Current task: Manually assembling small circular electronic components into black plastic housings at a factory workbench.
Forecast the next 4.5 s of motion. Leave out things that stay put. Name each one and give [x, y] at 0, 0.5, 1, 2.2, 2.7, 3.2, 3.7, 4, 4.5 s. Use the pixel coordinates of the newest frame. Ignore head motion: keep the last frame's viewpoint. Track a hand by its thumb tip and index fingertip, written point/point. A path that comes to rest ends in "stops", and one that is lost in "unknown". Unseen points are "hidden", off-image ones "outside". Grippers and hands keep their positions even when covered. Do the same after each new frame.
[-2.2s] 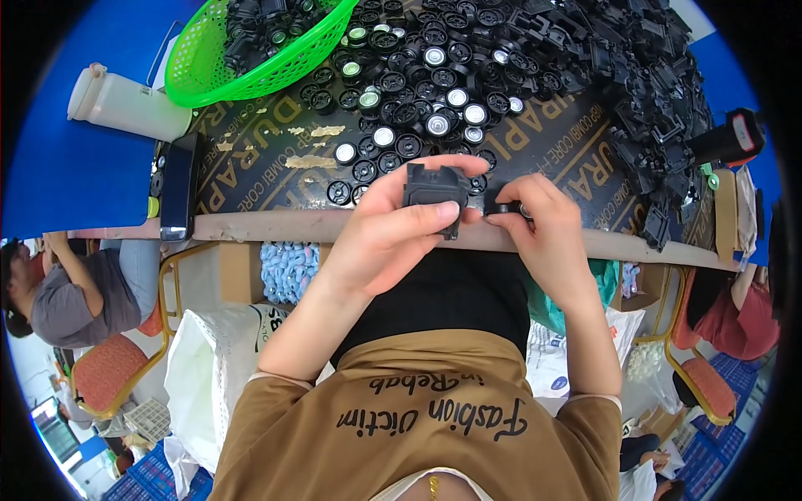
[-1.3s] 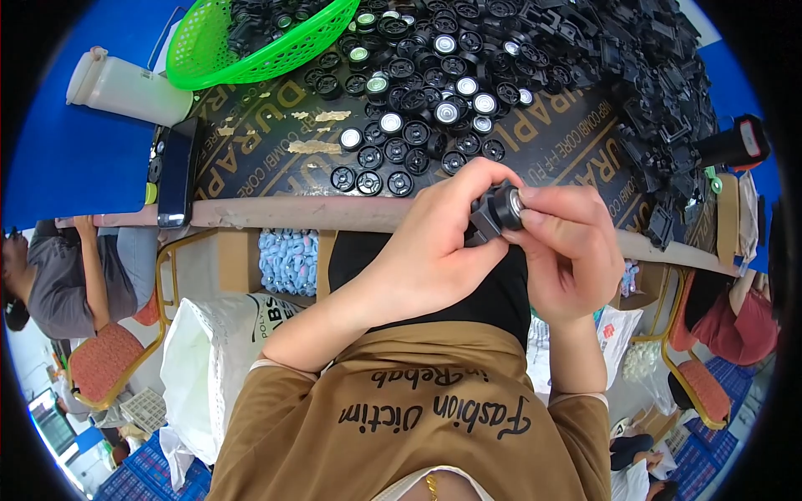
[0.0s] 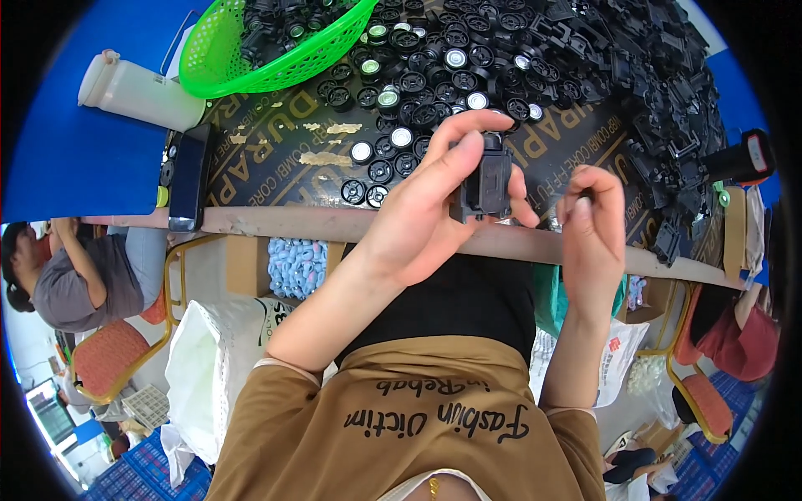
black plastic housing: [486, 183] [475, 175] [491, 209] hidden hidden hidden hidden hidden hidden
black wheel with silver hub: [491, 140] [473, 133] [487, 164] hidden hidden hidden hidden hidden hidden
black wheel with silver hub: [584, 198] [505, 249] [493, 253] hidden hidden hidden hidden hidden hidden
black plastic housing: hidden hidden hidden hidden hidden outside [469, 124] [480, 161] [496, 179]
black wheel with silver hub: hidden hidden hidden hidden [584, 150] [595, 147] [522, 207] [492, 221] [508, 237]
left hand: [461, 126]/[506, 120] [438, 120]/[486, 125] [439, 146]/[493, 145] [476, 168]/[487, 141] [568, 57]/[586, 36] outside [419, 58]/[481, 73] [415, 92]/[483, 98] [430, 135]/[486, 105]
right hand: [580, 197]/[577, 174] [482, 264]/[505, 247] [472, 254]/[520, 203] [567, 136]/[567, 118] [582, 153]/[582, 136] [599, 139]/[584, 130] [525, 217]/[530, 194] [499, 230]/[507, 214] [510, 231]/[524, 229]

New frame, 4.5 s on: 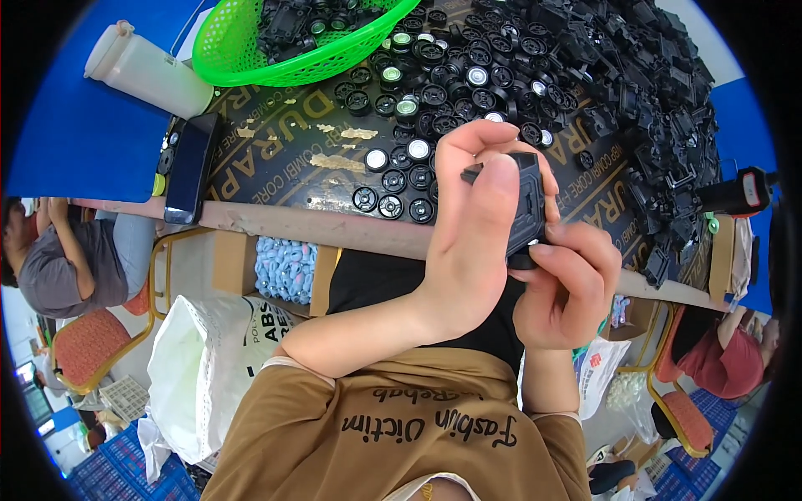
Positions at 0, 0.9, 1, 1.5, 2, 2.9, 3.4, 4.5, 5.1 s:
black plastic housing: [524, 203] [492, 199] [507, 228] [512, 290] [463, 65] hidden hidden hidden hidden
black wheel with silver hub: [523, 257] [468, 220] [476, 230] hidden hidden hidden hidden hidden hidden
black wheel with silver hub: hidden [596, 228] [575, 259] [534, 274] hidden hidden hidden hidden hidden
black plastic housing: hidden hidden hidden hidden hidden [548, 111] hidden [539, 251] [535, 277]
black wheel with silver hub: hidden hidden hidden hidden hidden hidden [564, 187] [562, 261] [566, 286]
black wheel with silver hub: hidden hidden hidden hidden hidden [547, 162] hidden [603, 249] [604, 267]
left hand: [470, 155]/[518, 131] [535, 263]/[533, 170] [518, 238]/[533, 200] [504, 259]/[515, 235] [458, 88]/[461, 38] [537, 104]/[555, 93] [522, 106]/[549, 109] [532, 256]/[551, 215] [525, 275]/[558, 235]
right hand: [524, 250]/[539, 250] [584, 237]/[601, 203] [571, 277]/[585, 237] [524, 274]/[539, 220] [578, 177]/[584, 154] [546, 170]/[550, 150] [562, 188]/[570, 172] [564, 264]/[576, 234] [559, 300]/[582, 260]

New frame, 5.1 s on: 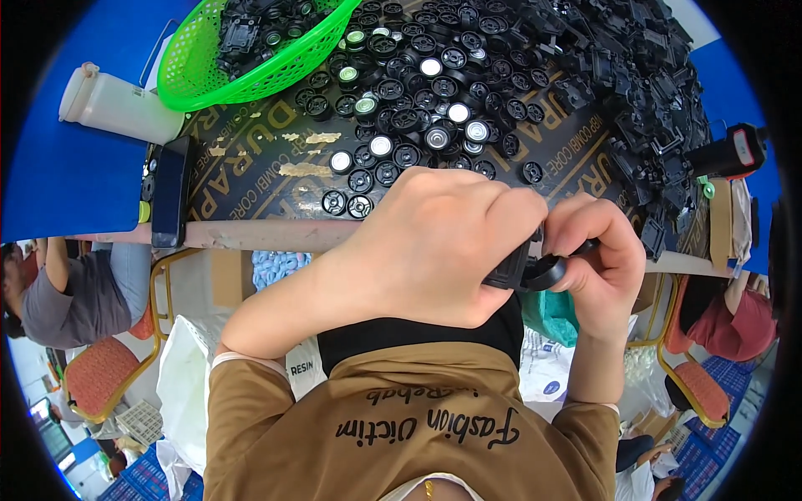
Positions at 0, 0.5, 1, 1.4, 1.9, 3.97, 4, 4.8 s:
black plastic housing: [511, 266] [493, 303] [459, 158] [469, 166] [478, 200] hidden hidden hidden
black wheel with silver hub: [544, 272] [512, 293] [466, 112] [465, 121] [472, 141] hidden hidden hidden
black wheel with silver hub: [584, 248] [554, 235] [563, 198] [478, 234] [496, 257] hidden hidden hidden
left hand: [502, 264]/[529, 219] [486, 287]/[504, 257] [424, 99]/[480, 104] [424, 110]/[478, 117] [417, 134]/[486, 129] [484, 234]/[489, 170] [486, 236]/[492, 167] [490, 216]/[480, 180]
right hand: [537, 288]/[559, 243] [499, 291]/[538, 233] [548, 204]/[572, 165] [478, 245]/[492, 226] [483, 245]/[502, 226] [540, 126]/[534, 103] [535, 126]/[528, 101] [522, 135]/[522, 113]

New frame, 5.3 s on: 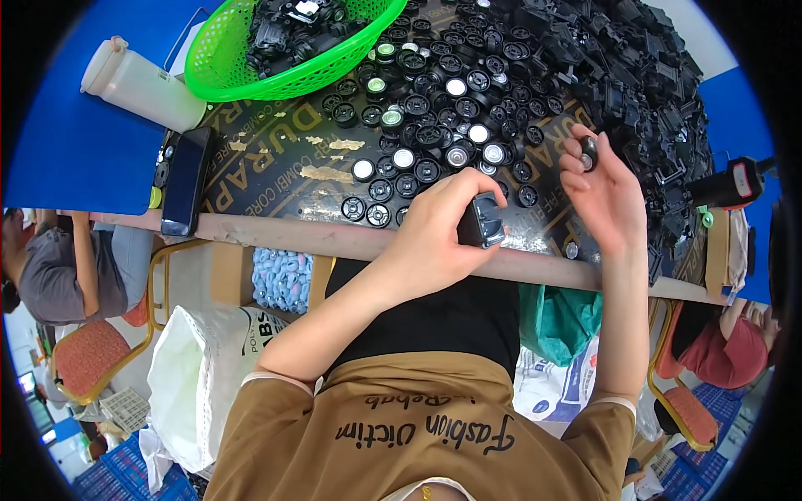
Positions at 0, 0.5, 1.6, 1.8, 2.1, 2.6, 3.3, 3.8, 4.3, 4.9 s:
black plastic housing: [481, 222] [489, 251] [466, 188] [474, 192] [489, 218] [496, 225] [374, 55] hidden hidden hidden
black wheel with silver hub: [588, 153] [508, 250] hidden hidden [487, 169] hidden hidden hidden hidden hidden
black wheel with silver hub: hidden [542, 238] [545, 231] [488, 264] [498, 267] [497, 281] hidden hidden hidden hidden
left hand: [497, 238]/[493, 202] [518, 279]/[503, 225] [427, 116]/[488, 140] [435, 120]/[492, 146] [434, 137]/[500, 160] [439, 146]/[508, 169] [424, 52]/[416, 29] [462, 141]/[469, 118] [457, 180]/[478, 156] [503, 226]/[495, 190]
right hand: [606, 139]/[571, 125] [506, 261]/[511, 234] [526, 241]/[542, 211] [478, 274]/[493, 257] [494, 263]/[522, 256] [480, 280]/[513, 268] [535, 170]/[536, 145] [570, 98]/[573, 82] [530, 224]/[539, 181] [531, 180]/[531, 154]

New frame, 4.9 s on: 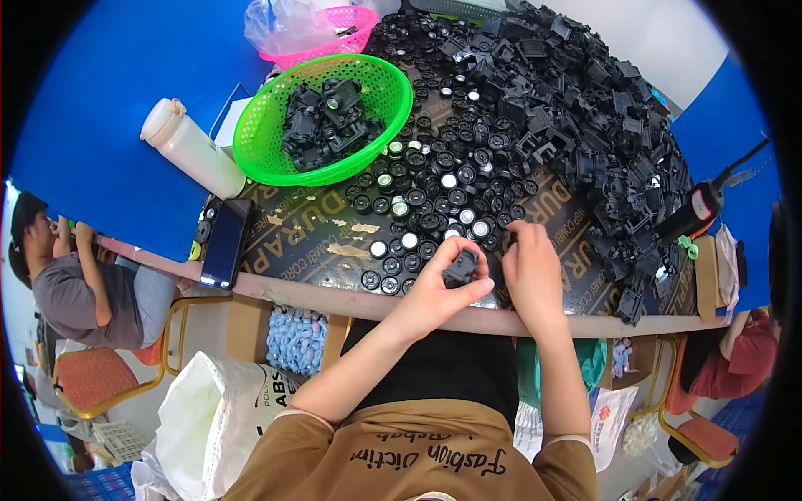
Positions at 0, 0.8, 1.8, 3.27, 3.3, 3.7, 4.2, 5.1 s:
black plastic housing: [460, 268] [490, 287] [482, 228] [488, 266] [487, 266] [471, 269] hidden hidden
black wheel with silver hub: hidden [509, 285] [489, 196] [479, 232] [477, 232] [468, 243] hidden hidden
black wheel with silver hub: hidden [534, 271] [533, 242] [493, 309] [492, 308] [477, 309] hidden hidden
left hand: [491, 286]/[484, 258] [496, 290]/[497, 263] [475, 205]/[492, 193] [463, 243]/[487, 220] [463, 246]/[487, 221] [457, 266]/[473, 228] [410, 132]/[384, 60] [461, 296]/[438, 261]
right hand: [518, 248]/[516, 225] [508, 290]/[513, 270] [528, 252]/[533, 223] [497, 293]/[509, 292] [498, 292]/[512, 287] [476, 300]/[486, 276] [553, 158]/[527, 134] [501, 301]/[509, 278]

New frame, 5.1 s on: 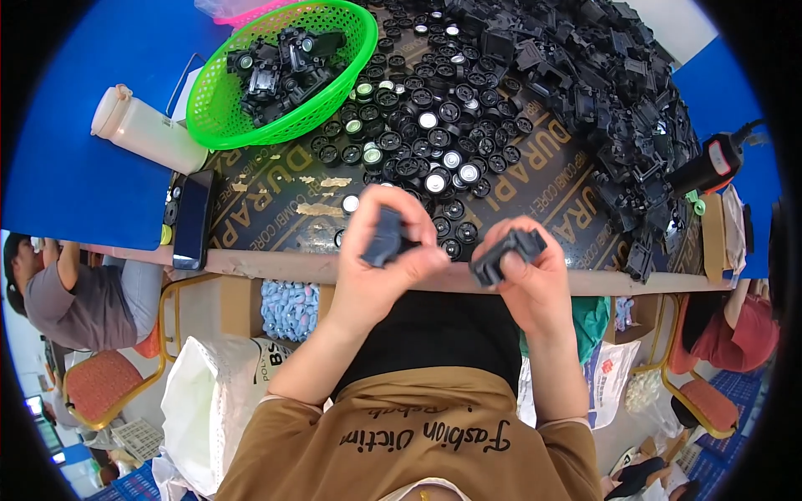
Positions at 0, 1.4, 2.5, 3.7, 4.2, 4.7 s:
black plastic housing: [508, 256] [475, 267] [432, 207] [454, 240] [234, 32] hidden
black plastic housing: [386, 237] [442, 285] [414, 254] [412, 254] [437, 248] [456, 244]
black wheel with silver hub: hidden [493, 275] [430, 176] [443, 202] hidden hidden
black wheel with silver hub: hidden hidden [497, 173] [475, 282] hidden hidden
left hand: [446, 260]/[415, 220] [467, 292]/[479, 238] [406, 195]/[437, 164] [444, 244]/[447, 194] [269, 9]/outside [467, 265]/[476, 212]
right hand: [495, 262]/[504, 235] [498, 282]/[493, 255] [511, 180]/[508, 166] [461, 282]/[479, 249] [548, 165]/[542, 144] [520, 73]/[509, 63]

